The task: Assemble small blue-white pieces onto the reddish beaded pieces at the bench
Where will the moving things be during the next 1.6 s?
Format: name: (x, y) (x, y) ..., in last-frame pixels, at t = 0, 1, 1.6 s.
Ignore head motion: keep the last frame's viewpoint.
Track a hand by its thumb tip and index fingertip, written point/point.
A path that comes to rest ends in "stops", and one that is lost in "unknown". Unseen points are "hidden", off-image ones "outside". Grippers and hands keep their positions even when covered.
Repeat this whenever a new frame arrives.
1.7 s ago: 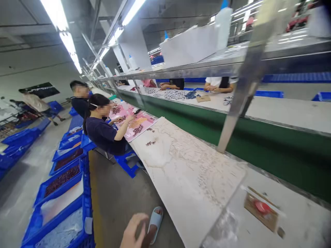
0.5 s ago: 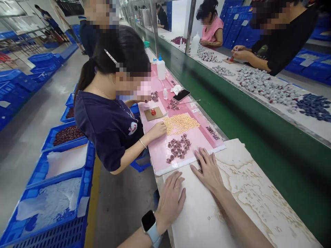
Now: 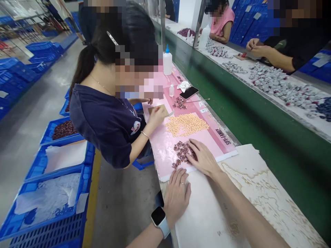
bunch of reddish beaded pieces: (185, 153) (191, 175) (195, 182)
left hand: (187, 183)/(190, 175) (192, 180)/(192, 173) (188, 170)/(186, 165)
right hand: (186, 153)/(185, 143) (187, 176)/(187, 164) (191, 179)/(194, 173)

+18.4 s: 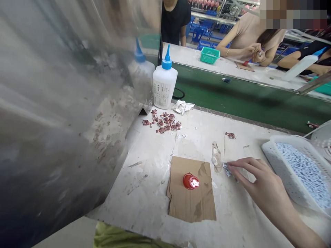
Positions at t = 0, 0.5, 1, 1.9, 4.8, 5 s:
reddish beaded piece: hidden hidden (166, 223) (179, 215) (228, 143) (228, 143)
small blue-white piece: hidden (225, 170) (221, 188) (201, 184) hidden hidden
right hand: (231, 168)/(229, 167) (227, 175)/(228, 175) (228, 199)/(227, 194) (208, 189)/(203, 189) (232, 184)/(231, 180) (227, 177)/(226, 176)

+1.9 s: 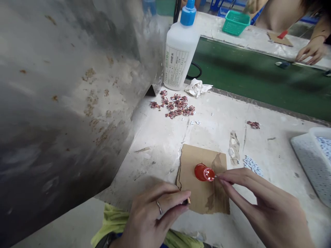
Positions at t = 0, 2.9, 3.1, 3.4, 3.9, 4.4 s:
reddish beaded piece: (186, 201) (251, 133) stops
reddish beaded piece: hidden hidden hidden hidden (164, 207) (170, 205)
small blue-white piece: hidden hidden hidden hidden (222, 178) (215, 176)
right hand: (225, 182)/(219, 181) (254, 178)/(249, 173) (249, 171)/(244, 169) unknown

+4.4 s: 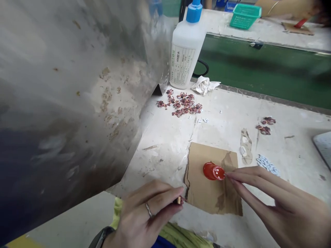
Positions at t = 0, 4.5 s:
reddish beaded piece: (178, 200) (272, 138)
left hand: (177, 204)/(187, 193) (177, 199)/(174, 192)
right hand: (236, 186)/(229, 180) (265, 184)/(260, 178)

